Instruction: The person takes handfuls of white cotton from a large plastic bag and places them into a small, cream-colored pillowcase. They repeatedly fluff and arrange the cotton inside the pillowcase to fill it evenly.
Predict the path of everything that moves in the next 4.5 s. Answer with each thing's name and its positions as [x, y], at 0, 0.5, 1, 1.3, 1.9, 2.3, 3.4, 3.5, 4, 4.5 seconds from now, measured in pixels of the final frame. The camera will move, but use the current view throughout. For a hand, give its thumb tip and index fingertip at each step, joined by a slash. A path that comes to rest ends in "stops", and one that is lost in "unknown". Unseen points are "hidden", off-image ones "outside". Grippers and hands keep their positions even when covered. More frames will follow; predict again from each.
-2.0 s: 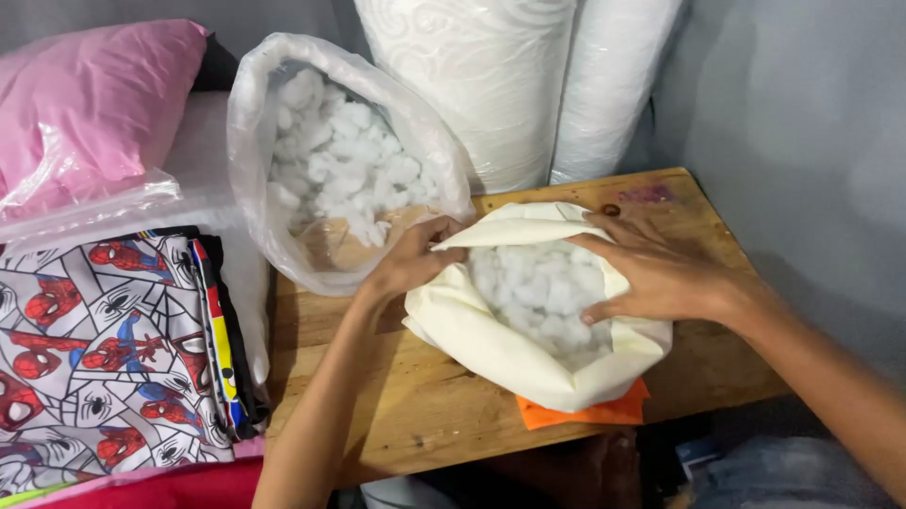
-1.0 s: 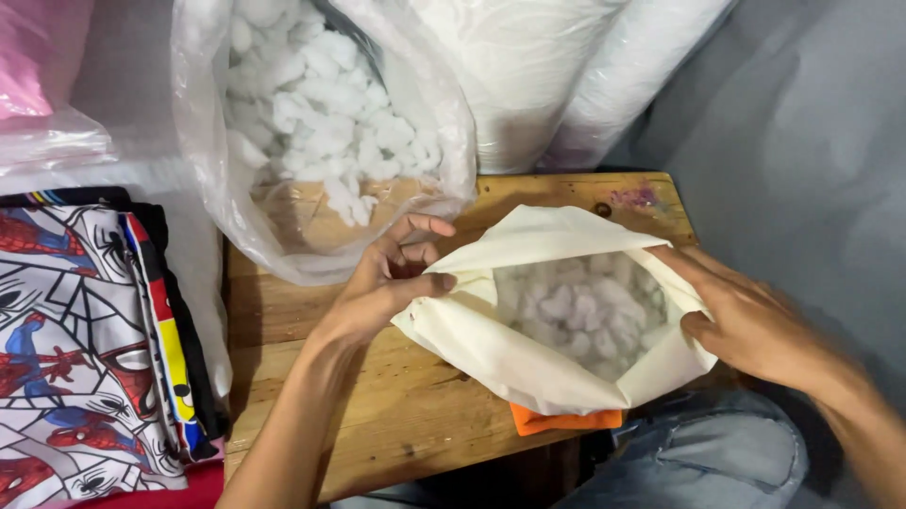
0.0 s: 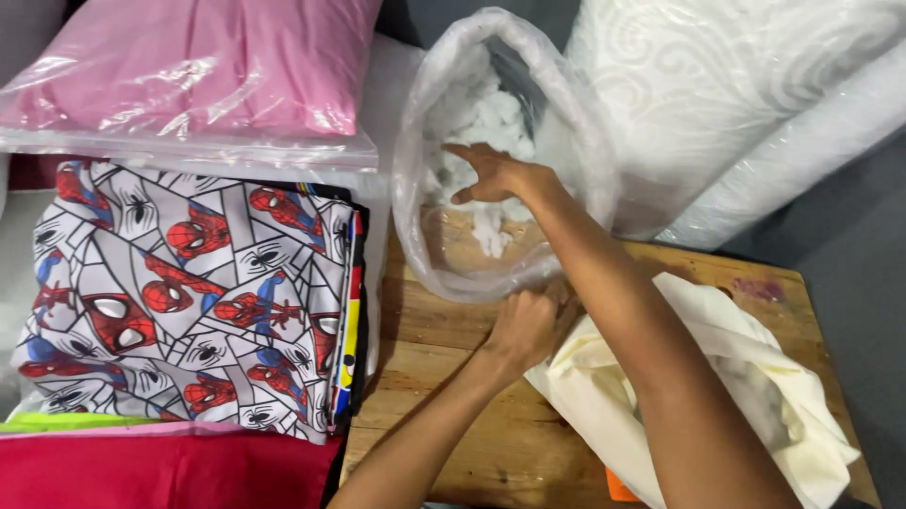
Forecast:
handful of white cotton: hidden hidden hidden [514, 214] [500, 285] [487, 340] stops
handful of white cotton: hidden hidden hidden hidden hidden hidden [463, 176] [475, 171] [557, 153] [495, 270]
left hand: [581, 299]/[562, 302] [560, 295]/[545, 296] [558, 296]/[543, 295] [555, 293]/[540, 294] [442, 208]/[446, 221] [431, 197]/[446, 198] [401, 198]/[413, 200] [400, 197]/[412, 198] [401, 200]/[414, 206] [426, 198]/[436, 197]
right hand: [454, 202]/[447, 145] [527, 170]/[518, 162] [455, 240]/[489, 176] [517, 210]/[514, 180] [485, 285]/[481, 259] [482, 368]/[469, 329] [473, 196]/[466, 181] [486, 193]/[481, 180] [550, 190]/[549, 190] [506, 303]/[477, 234]

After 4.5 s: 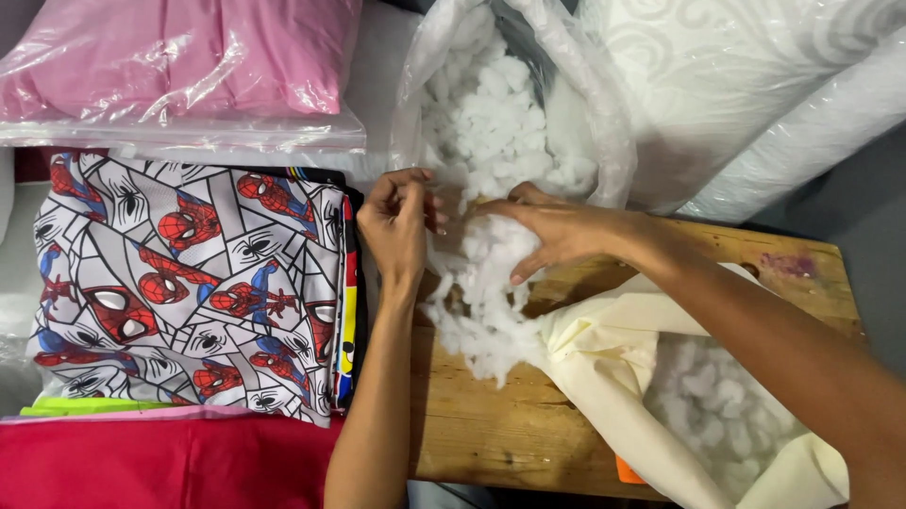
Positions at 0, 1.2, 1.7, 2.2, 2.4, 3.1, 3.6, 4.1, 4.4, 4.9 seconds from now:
clear plastic bag of cotton: [510, 120] [515, 151] [525, 139] stops
handful of white cotton: [484, 336] [462, 373] [566, 330] [723, 308] [763, 301] [785, 353] [709, 287] [820, 391] [808, 338] [789, 368]
handful of white cotton: [495, 254] [494, 335] stops
left hand: [418, 181]/[429, 179] [444, 184]/[449, 174] [495, 205]/[515, 180] [763, 353]/[830, 289] [779, 339]/[802, 310] [839, 398]/[808, 397] [771, 348]/[703, 248] [875, 406]/[777, 419] [857, 370]/[746, 371] [858, 432]/[807, 411]
right hand: [506, 290]/[477, 216] [450, 358]/[445, 353] [594, 319]/[592, 301] [796, 311]/[791, 274] [867, 354]/[861, 309] [885, 415]/[883, 400] outside/[877, 429] [864, 446]/[902, 422] outside [849, 441]/[851, 433]

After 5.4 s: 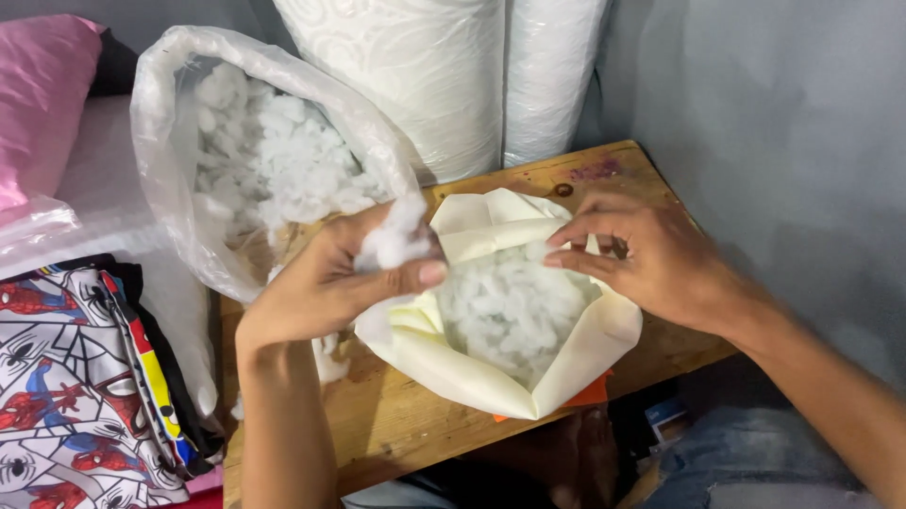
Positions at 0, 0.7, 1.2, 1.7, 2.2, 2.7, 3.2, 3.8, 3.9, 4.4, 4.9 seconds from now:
handful of white cotton: [396, 236] [484, 256] [465, 238] [445, 237] [354, 206] [500, 239] [412, 241] [474, 224] [483, 243] [505, 242] [505, 249]
left hand: [429, 283]/[422, 283] [524, 289]/[506, 249] [511, 271]/[499, 252] [459, 271]/[472, 220] [400, 210]/[376, 233] [511, 267]/[515, 247] [425, 253]/[419, 256] [498, 245]/[494, 210] [506, 264]/[492, 215] [508, 255]/[504, 239] [527, 268]/[528, 241]
right hand: [554, 267]/[549, 246] [517, 276]/[508, 261] [511, 323]/[495, 227] [549, 290]/[537, 277] [547, 284]/[533, 257] [519, 277]/[505, 200] [590, 200]/[592, 172] [522, 288]/[512, 192] [507, 296]/[488, 214] [543, 244]/[538, 224] [538, 267]/[533, 238]

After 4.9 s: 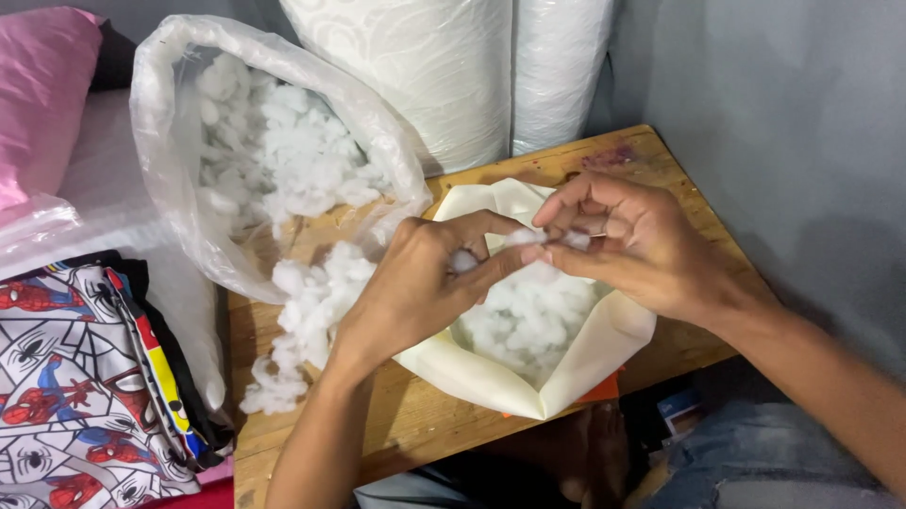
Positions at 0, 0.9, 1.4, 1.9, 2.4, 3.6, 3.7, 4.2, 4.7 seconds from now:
handful of white cotton: [510, 243] [398, 259] [470, 243] [481, 220] [494, 227] [330, 169] [363, 183] [491, 223] [500, 215]
left hand: [532, 263]/[534, 234] [444, 241]/[427, 246] [496, 252]/[496, 203] [481, 224]/[483, 201] [512, 249]/[523, 206] [356, 154]/[352, 138] [377, 165]/[388, 144] [507, 235]/[523, 179] [503, 237]/[478, 216]
right hand: [545, 262]/[539, 230] [544, 265]/[541, 244] [524, 304]/[513, 192] [550, 247]/[538, 225] [533, 245]/[543, 201] [579, 261]/[580, 242] [566, 273]/[543, 266] [529, 302]/[546, 205] [545, 261]/[552, 189]

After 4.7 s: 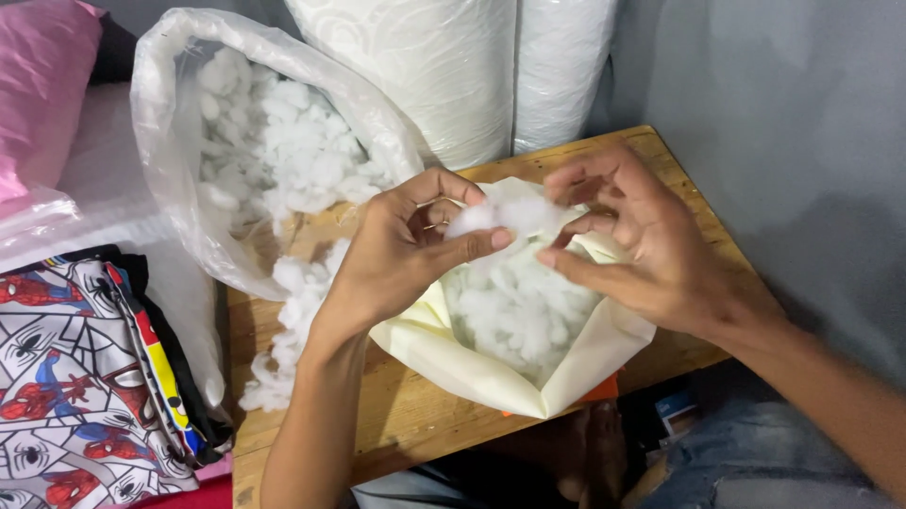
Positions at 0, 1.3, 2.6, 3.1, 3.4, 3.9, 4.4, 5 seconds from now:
handful of white cotton: [503, 215] [321, 145] [504, 229] [508, 257] [510, 282] hidden hidden hidden
left hand: [505, 238]/[480, 216] [357, 145]/[336, 119] [498, 217]/[509, 210] [493, 261]/[509, 246] [478, 291]/[477, 301] [576, 281]/[587, 267] [599, 312]/[572, 275] [582, 298]/[560, 284]
right hand: [546, 261]/[555, 190] [555, 302]/[545, 287] [554, 262]/[549, 246] [548, 259]/[551, 246] [563, 253]/[539, 267] [610, 273]/[618, 249] [633, 280]/[610, 265] [623, 286]/[602, 272]

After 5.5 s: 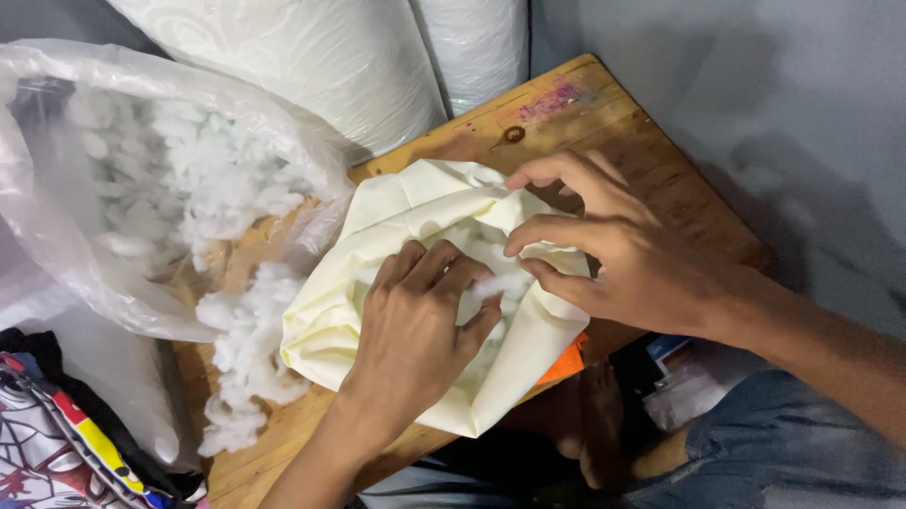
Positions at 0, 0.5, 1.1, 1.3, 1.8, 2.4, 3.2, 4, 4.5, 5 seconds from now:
cream pillowcase: [439, 294] [436, 295] [436, 296] [437, 296] [437, 297] [439, 308] [421, 306] [414, 302] [451, 286] [462, 307]
folded orange cloth: [566, 361] [566, 361] [566, 361] [566, 361] [566, 361] [566, 361] [566, 361] [566, 361] [566, 361] [574, 440]
left hand: [492, 296]/[478, 280] [492, 299]/[483, 278] [491, 296]/[478, 282] [489, 300]/[477, 285] [488, 302]/[475, 288] [366, 251]/[351, 232] [321, 183]/[324, 189] [303, 202]/[311, 182] [360, 236]/[336, 160] [542, 496]/[535, 500]
right hand: [523, 264]/[512, 259] [521, 281]/[499, 268] [517, 281]/[512, 281] [520, 278]/[514, 278] [532, 270]/[520, 275] [583, 505]/outside [446, 360]/[377, 291] [447, 283]/[399, 246] [477, 254]/[425, 179] [447, 260]/[421, 215]

